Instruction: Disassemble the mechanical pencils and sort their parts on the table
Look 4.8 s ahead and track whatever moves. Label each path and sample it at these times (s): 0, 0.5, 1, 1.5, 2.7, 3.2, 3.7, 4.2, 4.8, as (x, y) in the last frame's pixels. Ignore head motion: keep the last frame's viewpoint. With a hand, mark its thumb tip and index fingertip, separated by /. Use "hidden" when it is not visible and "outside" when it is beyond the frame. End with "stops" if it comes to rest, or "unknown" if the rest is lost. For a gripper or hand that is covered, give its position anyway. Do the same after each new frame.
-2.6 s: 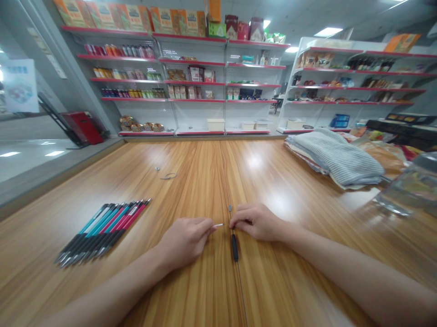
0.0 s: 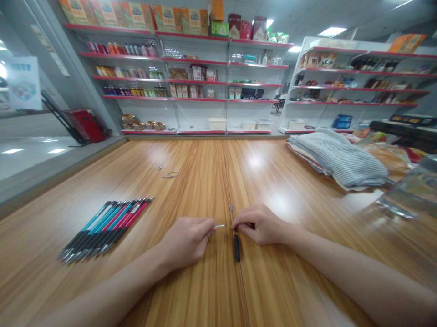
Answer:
white pencil barrel with black clip: hidden hidden (196, 233) (190, 223) hidden hidden hidden hidden hidden
thin white inner tube: (219, 226) (219, 226) (229, 230) (229, 213) (228, 218) (228, 217) (229, 217) (230, 217) (242, 273)
left hand: (211, 230)/(208, 238) (212, 231)/(208, 239) (221, 237)/(216, 240) (212, 225)/(210, 227) (209, 223)/(210, 227) (211, 223)/(210, 227) (211, 224)/(211, 226) (210, 223)/(210, 227) (215, 243)/(224, 240)
right hand: (242, 227)/(234, 231) (241, 226)/(233, 226) (238, 234)/(233, 231) (244, 212)/(246, 215) (245, 234)/(242, 224) (240, 231)/(240, 222) (238, 231)/(238, 222) (239, 232)/(238, 222) (240, 275)/(229, 271)

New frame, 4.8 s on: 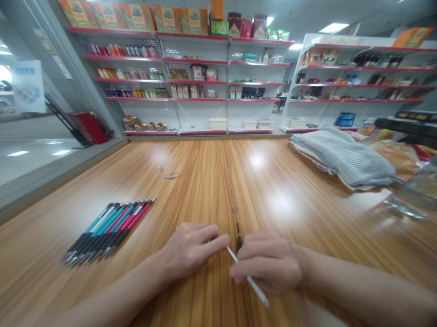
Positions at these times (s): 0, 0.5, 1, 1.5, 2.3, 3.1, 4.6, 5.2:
thin white inner tube: (248, 277) (219, 281) (191, 298) (246, 324) (249, 303) stops
left hand: (219, 245)/(228, 242) (223, 264)/(233, 259) (216, 224)/(218, 225) (214, 228)/(219, 227) (224, 265)/(232, 262) (226, 265)/(237, 260) (226, 264)/(229, 261) (225, 262)/(234, 260)
right hand: (246, 279)/(234, 275) outside/(243, 325) (219, 293)/(223, 295) outside (267, 303)/(253, 310) (266, 298)/(252, 313) (252, 253)/(240, 251) (253, 252)/(239, 249)

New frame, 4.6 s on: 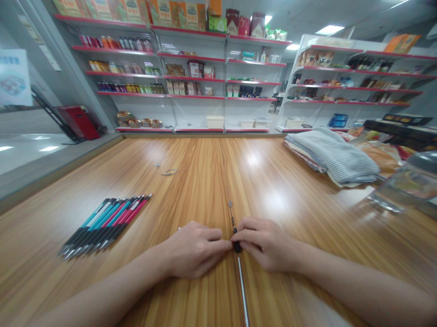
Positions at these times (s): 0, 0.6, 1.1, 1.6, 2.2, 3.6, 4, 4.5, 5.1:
white pencil barrel with black clip: (181, 230) (181, 230) (204, 213) (219, 226) (227, 197) (212, 202) stops
left hand: (220, 255)/(224, 252) (220, 253)/(228, 251) (208, 218)/(218, 213) (220, 227)/(223, 197) (214, 213)/(217, 196) (204, 203)/(206, 199) stops
right hand: (245, 244)/(234, 243) (246, 243)/(233, 241) (248, 192)/(245, 190) (226, 227)/(219, 226) (241, 198)/(237, 199) (237, 210)/(232, 211) (238, 210)/(231, 212) stops

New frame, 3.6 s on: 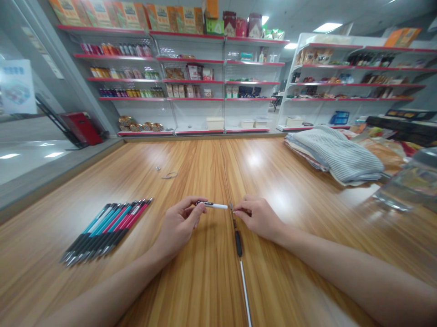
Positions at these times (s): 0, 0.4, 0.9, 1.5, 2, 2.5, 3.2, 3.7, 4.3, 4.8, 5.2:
white pencil barrel with black clip: (212, 205) (213, 206) (213, 206) (213, 206) (213, 206) (215, 227) (217, 235) (223, 249) (227, 292) (229, 295) (231, 297)
left hand: (205, 207)/(206, 202) (204, 207)/(206, 202) (204, 206)/(206, 202) (204, 207)/(206, 202) (204, 207)/(207, 202) (209, 211)/(209, 219) (214, 215)/(212, 226) (216, 231)/(224, 229) (211, 263)/(234, 276) (215, 272)/(234, 284) (218, 276)/(235, 287)
right hand: (238, 212)/(234, 213) (240, 212)/(232, 214) (238, 212)/(230, 215) (239, 212)/(230, 217) (239, 211)/(230, 214) (238, 211)/(232, 213) (238, 212)/(230, 216) (239, 209)/(232, 208) (239, 208)/(232, 208) (255, 281)/(242, 288) (259, 282)/(245, 293)

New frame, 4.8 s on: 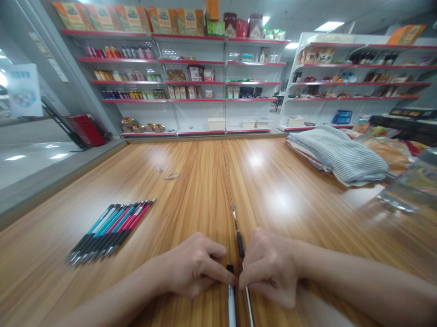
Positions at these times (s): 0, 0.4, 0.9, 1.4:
right hand: (257, 282)/(245, 289) (262, 283)/(248, 295) (262, 281)/(248, 295) (259, 269)/(247, 279)

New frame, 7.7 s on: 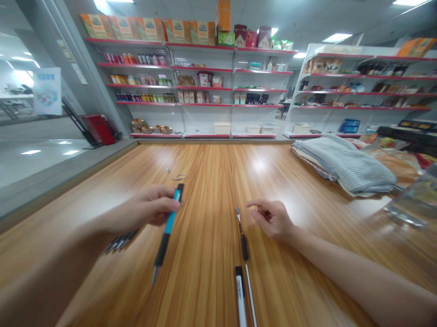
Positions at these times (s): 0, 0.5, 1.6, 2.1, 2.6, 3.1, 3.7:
blue mechanical pencil with black grip: (168, 232) (206, 262) (229, 245) (224, 227) stops
left hand: (181, 205)/(172, 214) (226, 255)/(214, 259) (227, 246)/(238, 243) (222, 233)/(229, 229) (220, 228)/(224, 226) (222, 228)/(221, 232) (223, 228)/(222, 232)
right hand: (255, 215)/(248, 209) (237, 244)/(230, 235) (236, 247)/(237, 231) (244, 231)/(246, 235) (247, 227)/(252, 235) stops

